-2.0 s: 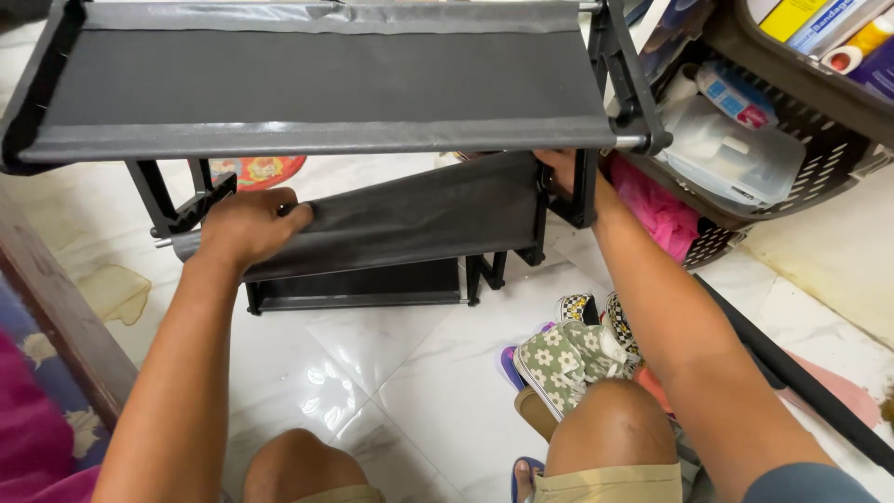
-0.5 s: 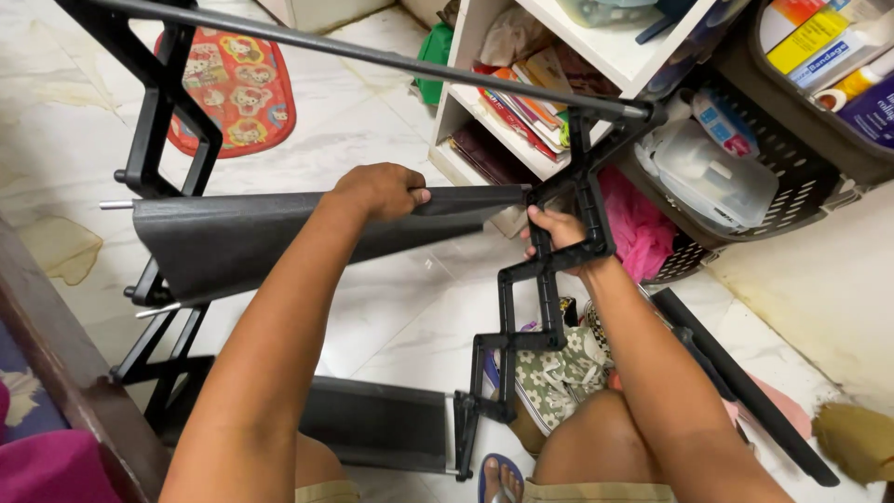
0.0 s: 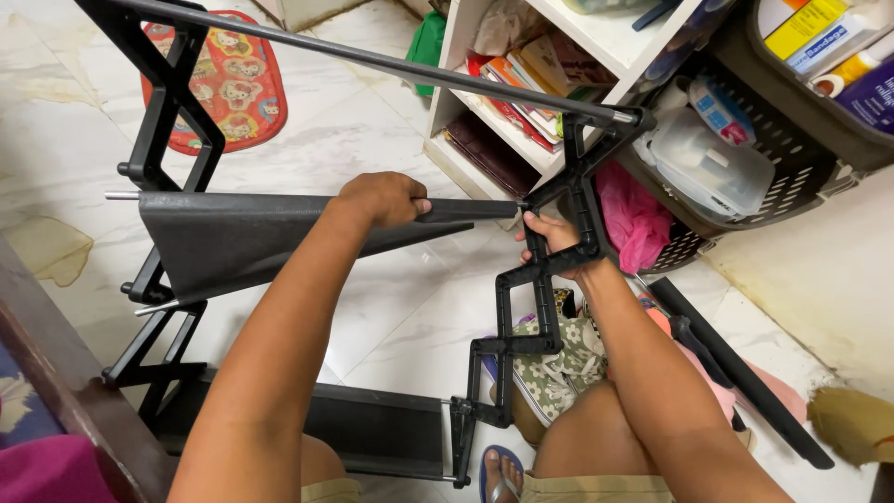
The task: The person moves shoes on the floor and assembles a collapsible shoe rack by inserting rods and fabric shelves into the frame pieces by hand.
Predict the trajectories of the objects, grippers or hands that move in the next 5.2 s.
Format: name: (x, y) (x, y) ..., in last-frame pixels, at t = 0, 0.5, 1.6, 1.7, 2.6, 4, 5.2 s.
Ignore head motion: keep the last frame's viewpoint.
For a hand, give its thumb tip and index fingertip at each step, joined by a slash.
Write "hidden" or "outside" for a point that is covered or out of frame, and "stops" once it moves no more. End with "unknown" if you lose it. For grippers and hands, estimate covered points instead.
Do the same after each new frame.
black fabric shelf with metal rods: (296, 232) (301, 229) (296, 231) (296, 232) (329, 208) (358, 200) (358, 187)
left hand: (427, 207)/(421, 203) (427, 203)/(421, 197) (427, 203)/(419, 202) (427, 205)/(419, 204) (419, 200)/(433, 182) (310, 239)/(329, 246) (318, 208)/(333, 208)
right hand: (528, 213)/(523, 225) (534, 214)/(528, 210) (527, 214)/(518, 205) (526, 215)/(518, 204) (516, 212)/(520, 211) (531, 201)/(533, 191) (533, 189)/(532, 192)

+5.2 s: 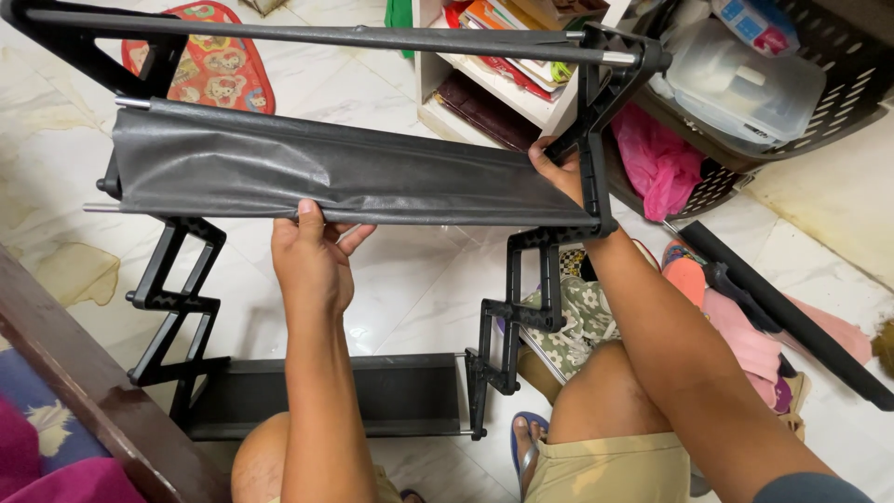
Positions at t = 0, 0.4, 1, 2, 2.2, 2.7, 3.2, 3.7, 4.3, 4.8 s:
black collapsible shoe rack frame: (349, 38) (352, 37) (421, 69) (298, 82) (347, 27) (370, 61) (366, 35) (368, 20) (388, 17) (413, 30)
black fabric shelf with metal rods: (342, 170) (345, 171) (359, 182) (329, 203) (334, 162) (362, 177) (423, 165) (370, 164) (384, 166) (408, 172)
left hand: (303, 197)/(320, 195) (315, 193)/(333, 188) (331, 199)/(350, 195) (295, 207)/(301, 191) (313, 216)/(330, 210) (330, 216)/(346, 217) (356, 210)/(376, 204) (347, 208)/(352, 217) (365, 211)/(378, 220) (329, 217)/(334, 215)
right hand: (532, 149)/(532, 152) (532, 149)/(533, 149) (593, 203)/(607, 164) (564, 170)/(581, 120) (573, 155)/(607, 102) (583, 166)/(601, 117) (300, 170)/(268, 139) (247, 112)/(260, 100) (277, 107)/(290, 100) (311, 118)/(318, 117)

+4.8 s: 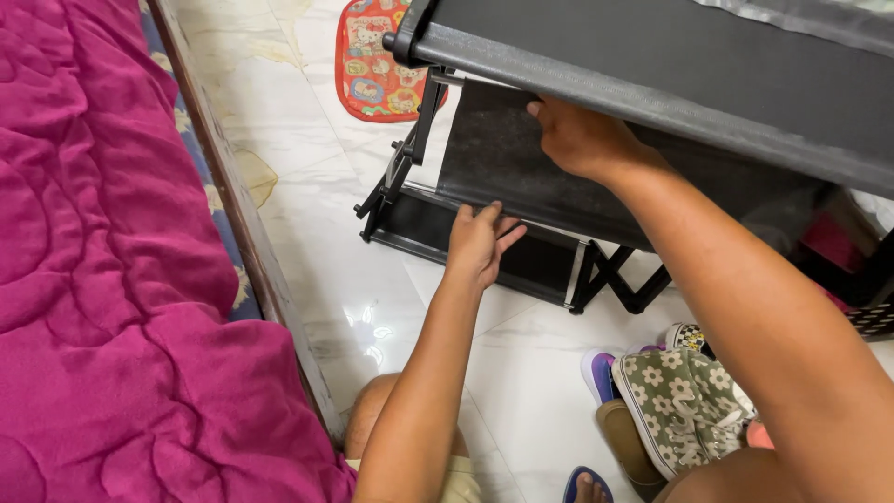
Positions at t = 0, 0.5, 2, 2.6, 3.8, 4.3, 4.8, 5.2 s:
black collapsible shoe rack frame: (670, 63) (678, 65) (654, 7) (672, 1) (646, 5) (632, 14) (647, 24) (649, 23)
black fabric shelf with metal rods: (594, 189) (597, 194) (642, 151) (634, 144) (614, 146) (613, 151) (626, 152) (630, 149)
left hand: (496, 203)/(494, 203) (432, 159)/(392, 124) (396, 88)/(387, 80) (402, 101)/(395, 99) (401, 121)/(401, 105) (405, 120)/(410, 118) (415, 130)/(415, 117) (427, 212)/(409, 171)
right hand: (539, 111)/(539, 112) (538, 120)/(529, 96) (504, 116)/(496, 109) (497, 111)/(489, 106) (493, 126)/(466, 104) (489, 119)/(468, 105) (498, 122)/(477, 107) (504, 115)/(483, 99)

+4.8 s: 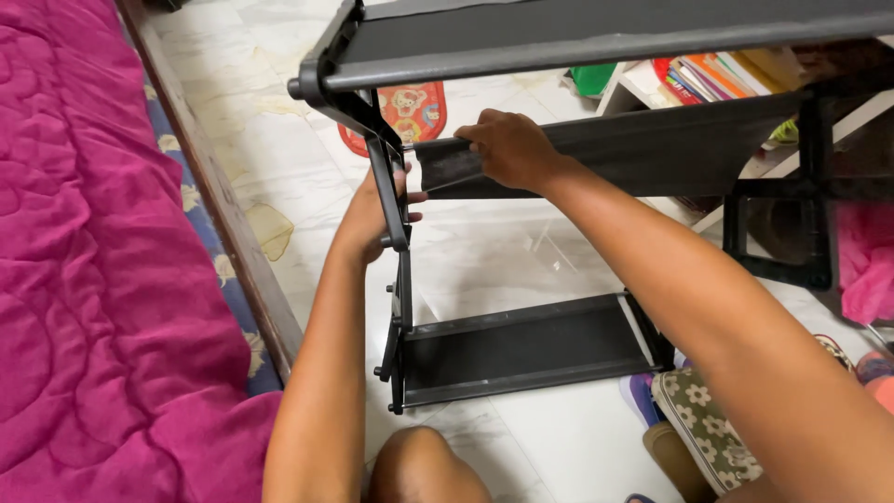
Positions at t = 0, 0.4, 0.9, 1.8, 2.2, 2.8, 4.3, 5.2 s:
black collapsible shoe rack frame: (608, 25) (608, 25) (593, 6) (603, 2) (581, 4) (571, 11) (576, 20) (562, 21)
black fabric shelf with metal rods: (615, 154) (617, 150) (583, 152) (550, 134) (566, 166) (613, 170) (632, 161) (629, 174)
left hand: (397, 173)/(398, 159) (423, 250)/(399, 212) (406, 247)/(406, 239) (407, 246)/(405, 238) (404, 246)/(404, 238) (401, 244)/(400, 234) (403, 231)/(367, 219) (404, 242)/(387, 237)
right hand: (478, 148)/(455, 138) (483, 141)/(459, 129) (453, 238)/(454, 224) (509, 195)/(499, 190) (477, 236)/(486, 215) (458, 231)/(470, 220) (451, 222)/(467, 194) (419, 230)/(430, 223)

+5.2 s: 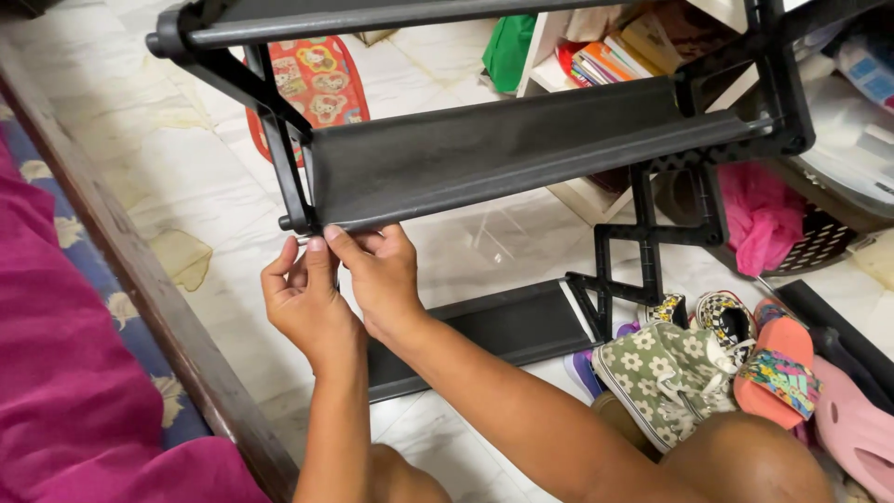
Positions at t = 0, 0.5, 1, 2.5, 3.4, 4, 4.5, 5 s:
black collapsible shoe rack frame: (447, 6) (271, 90) (272, 108) (278, 113) (288, 114) (269, 119) (266, 125) (275, 125)
black fabric shelf with metal rods: (524, 151) (519, 145) (514, 137) (512, 137) (510, 136) (483, 135) (471, 146) (471, 150)
left hand: (316, 245)/(298, 242) (327, 234)/(274, 223) (308, 223)/(277, 193) (308, 221)/(277, 189) (319, 222)/(290, 199) (308, 235)/(279, 214) (289, 234)/(268, 212) (301, 234)/(275, 213)
right hand: (331, 231)/(343, 223) (384, 211)/(375, 213) (390, 188)/(377, 187) (390, 190)/(388, 195) (396, 188)/(394, 190) (378, 191)/(372, 188) (370, 204)/(361, 205) (379, 202)/(370, 204)

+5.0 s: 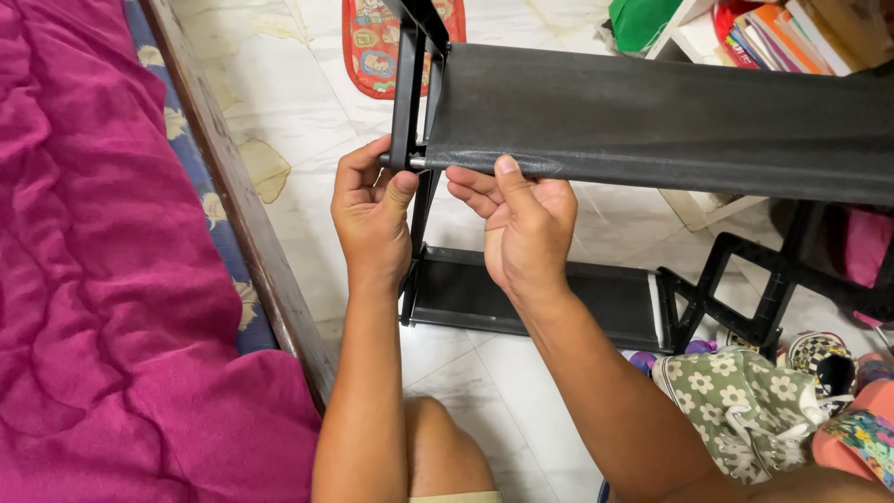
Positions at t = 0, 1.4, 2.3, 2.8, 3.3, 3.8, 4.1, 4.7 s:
black collapsible shoe rack frame: (415, 42) outside outside outside outside stops
black fabric shelf with metal rods: (657, 122) (699, 117) (821, 123) stops
left hand: (411, 171)/(387, 142) (429, 166)/(405, 136) outside (381, 16)/outside (386, 22)/outside (389, 16)/outside stops
right hand: (508, 158)/(495, 157) (502, 150)/(481, 160) (610, 4)/(570, 10) outside outside outside outside/(532, 2) (580, 4)/(544, 4)

